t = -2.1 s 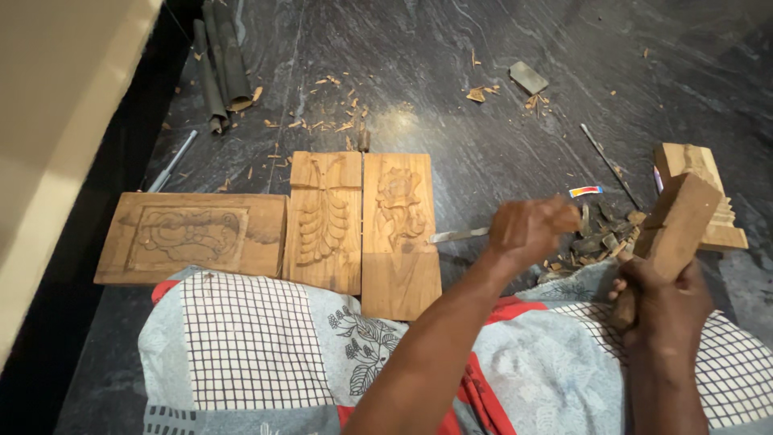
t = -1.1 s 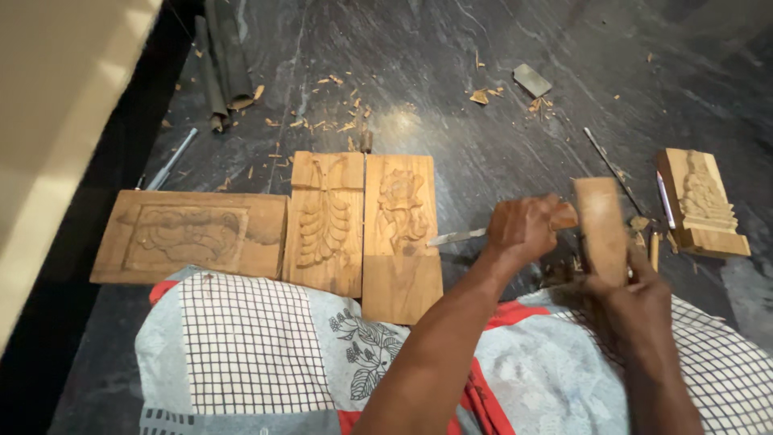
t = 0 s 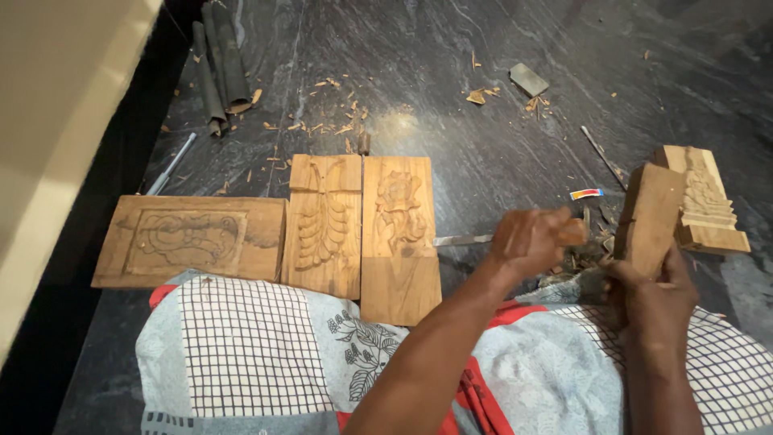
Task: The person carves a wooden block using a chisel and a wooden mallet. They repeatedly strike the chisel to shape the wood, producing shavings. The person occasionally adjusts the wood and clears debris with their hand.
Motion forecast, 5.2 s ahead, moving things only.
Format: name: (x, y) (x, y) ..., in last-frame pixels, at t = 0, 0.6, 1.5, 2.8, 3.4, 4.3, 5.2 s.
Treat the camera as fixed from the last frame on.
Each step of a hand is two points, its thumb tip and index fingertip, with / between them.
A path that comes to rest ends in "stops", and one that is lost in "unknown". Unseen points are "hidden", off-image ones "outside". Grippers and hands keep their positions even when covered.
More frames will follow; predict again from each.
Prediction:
wooden block mallet: (645, 234) (601, 235) (686, 245) (648, 239) (607, 254) (640, 253) (613, 285)
left hand: (557, 238)/(562, 226) (547, 224)/(553, 215) (569, 250)/(574, 236) (556, 235)/(552, 236) (548, 237)/(555, 227) (544, 235)/(552, 224) (547, 258)/(549, 248)
right hand: (609, 262)/(639, 231) (591, 275)/(620, 231) (631, 264)/(656, 258) (602, 276)/(642, 249) (586, 298)/(625, 264) (578, 291)/(608, 267) (567, 317)/(610, 291)

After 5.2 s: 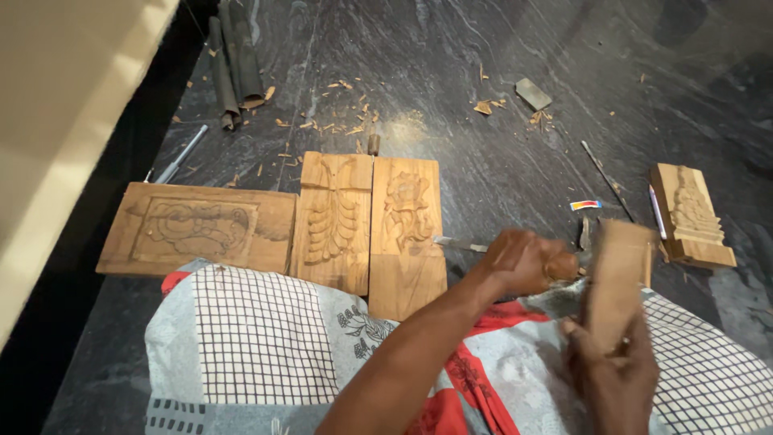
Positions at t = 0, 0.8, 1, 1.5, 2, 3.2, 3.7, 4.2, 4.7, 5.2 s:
wooden block mallet: (614, 295) (630, 312) (615, 308) (618, 301) (719, 316) (649, 242) (607, 243) (679, 245) (642, 243) (629, 242)
left hand: (550, 269)/(551, 259) (547, 275)/(551, 269) (546, 277)/(550, 273) (569, 268)/(563, 260) (554, 253)/(561, 238) (546, 237)/(550, 227) (546, 240)/(550, 229) (547, 242)/(554, 227) (542, 239)/(545, 229) (544, 239)/(547, 231)
right hand: (571, 325)/(611, 301) (568, 337)/(626, 311) (559, 334)/(624, 301) (573, 329)/(617, 301) (651, 341)/(687, 335) (600, 278)/(624, 255) (583, 280)/(607, 250) (626, 262)/(641, 262) (585, 281)/(616, 264) (583, 278)/(615, 259)

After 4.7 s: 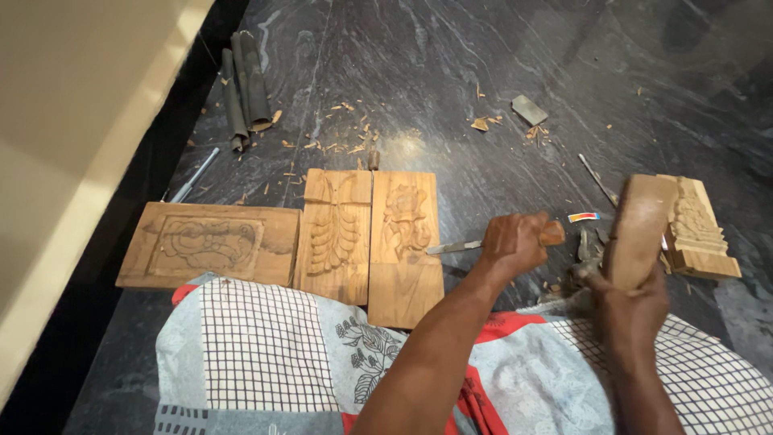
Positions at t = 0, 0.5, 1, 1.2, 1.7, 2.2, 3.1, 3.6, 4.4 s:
wooden-handled steel chisel: (495, 243) (493, 243) (503, 251) (509, 249) (504, 248) (502, 249) (499, 251) (497, 247) (504, 257)
wooden block mallet: (635, 242) (621, 241) (635, 245) (641, 241) (649, 243) (620, 251) (632, 257) (651, 254) (645, 254)
left hand: (536, 240)/(540, 230) (539, 240)/(541, 232) (549, 256)/(555, 242) (551, 252)/(554, 243) (546, 250)/(550, 238) (544, 253)/(549, 241) (539, 250)/(545, 241) (538, 250)/(546, 241) (559, 269)/(558, 263)
right hand: (579, 280)/(611, 263) (577, 277)/(608, 259) (587, 274)/(616, 263) (588, 271)/(619, 257) (593, 274)/(625, 260) (575, 287)/(614, 263) (574, 284)/(606, 262) (576, 281)/(609, 266) (602, 269)/(619, 267)

